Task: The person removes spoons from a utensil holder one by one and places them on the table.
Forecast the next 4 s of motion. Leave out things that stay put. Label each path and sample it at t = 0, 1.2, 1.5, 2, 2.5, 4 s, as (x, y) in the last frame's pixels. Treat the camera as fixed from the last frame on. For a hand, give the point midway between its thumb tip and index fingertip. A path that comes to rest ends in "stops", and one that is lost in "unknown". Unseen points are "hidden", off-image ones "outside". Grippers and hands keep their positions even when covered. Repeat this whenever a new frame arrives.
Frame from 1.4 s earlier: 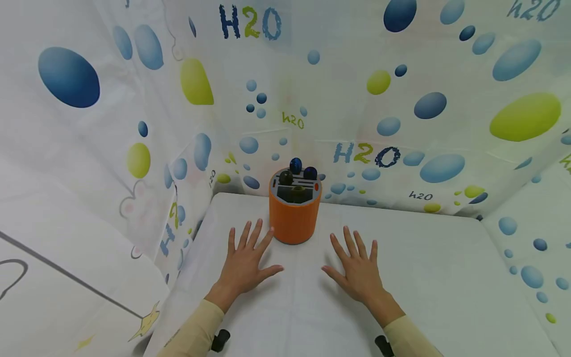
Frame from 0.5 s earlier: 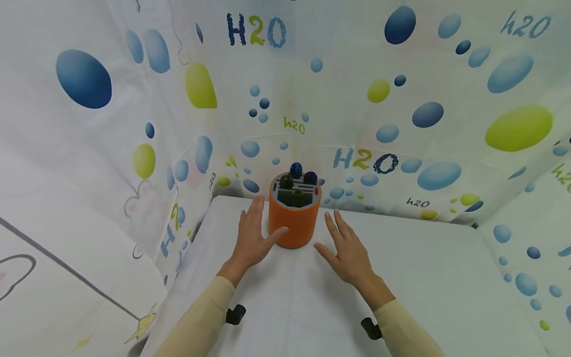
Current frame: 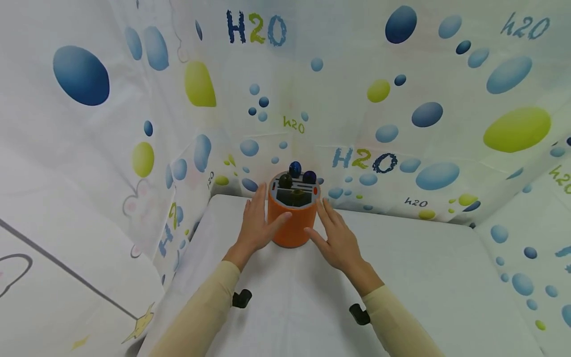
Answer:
left hand: (271, 198) (280, 189) stops
right hand: (305, 215) (298, 192) (298, 190) (293, 189) (288, 189) (287, 189)

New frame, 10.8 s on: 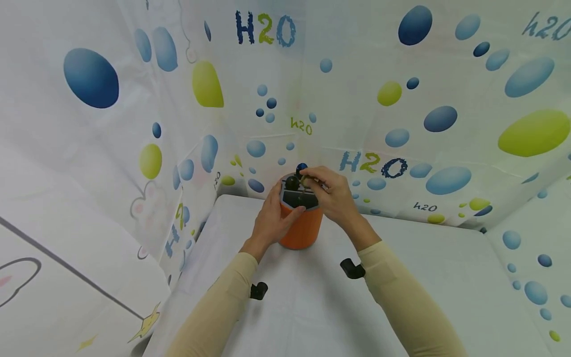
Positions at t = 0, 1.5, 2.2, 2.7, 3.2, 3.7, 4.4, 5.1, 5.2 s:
gold spoon with dark green handle: (304, 188) (309, 185) (316, 187) (321, 188) (322, 190) (323, 193) (322, 202) (324, 214) (324, 215)
right hand: (296, 177) (309, 164) (317, 165) (322, 167) (321, 169) (320, 172) (319, 178) (319, 188) (319, 189)

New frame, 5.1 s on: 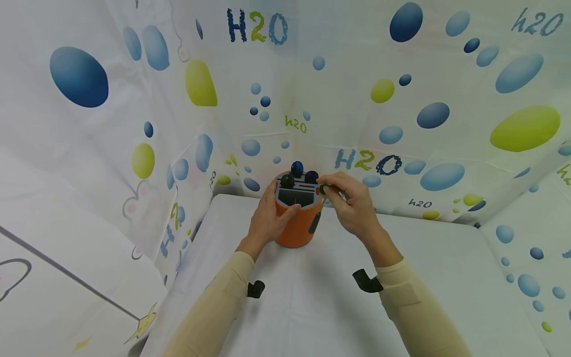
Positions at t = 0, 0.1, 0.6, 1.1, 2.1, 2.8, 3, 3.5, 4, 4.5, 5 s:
gold spoon with dark green handle: (319, 211) (318, 212) (320, 220) (320, 225) (319, 239) (320, 251) (320, 253) (320, 259) (319, 266) (320, 272) (317, 274)
right hand: (313, 186) (313, 187) (314, 194) (313, 198) (311, 210) (312, 218) (312, 220) (311, 224) (311, 232) (311, 239) (310, 242)

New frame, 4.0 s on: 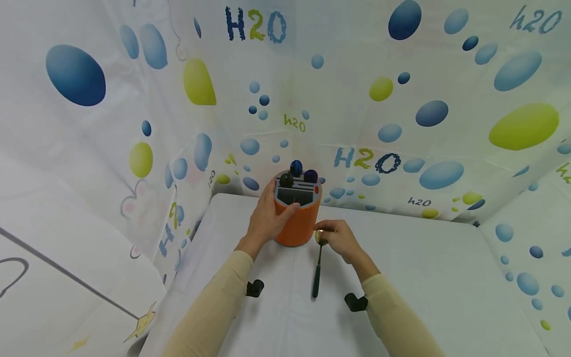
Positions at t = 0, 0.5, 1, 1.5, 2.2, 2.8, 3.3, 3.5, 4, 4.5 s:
gold spoon with dark green handle: (319, 265) (319, 271) (316, 273) (316, 276) (315, 279) stops
right hand: (310, 231) (310, 238) (310, 241) (308, 244) (306, 248) stops

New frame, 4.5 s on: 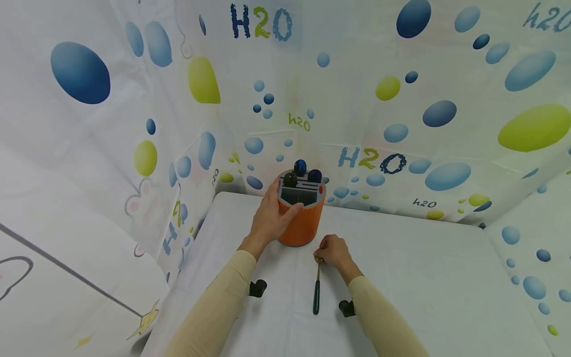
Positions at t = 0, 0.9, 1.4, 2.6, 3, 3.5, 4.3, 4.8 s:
right hand: (311, 251) (313, 253) (314, 253) (316, 244) (314, 231) (321, 219) (323, 206) (320, 198)

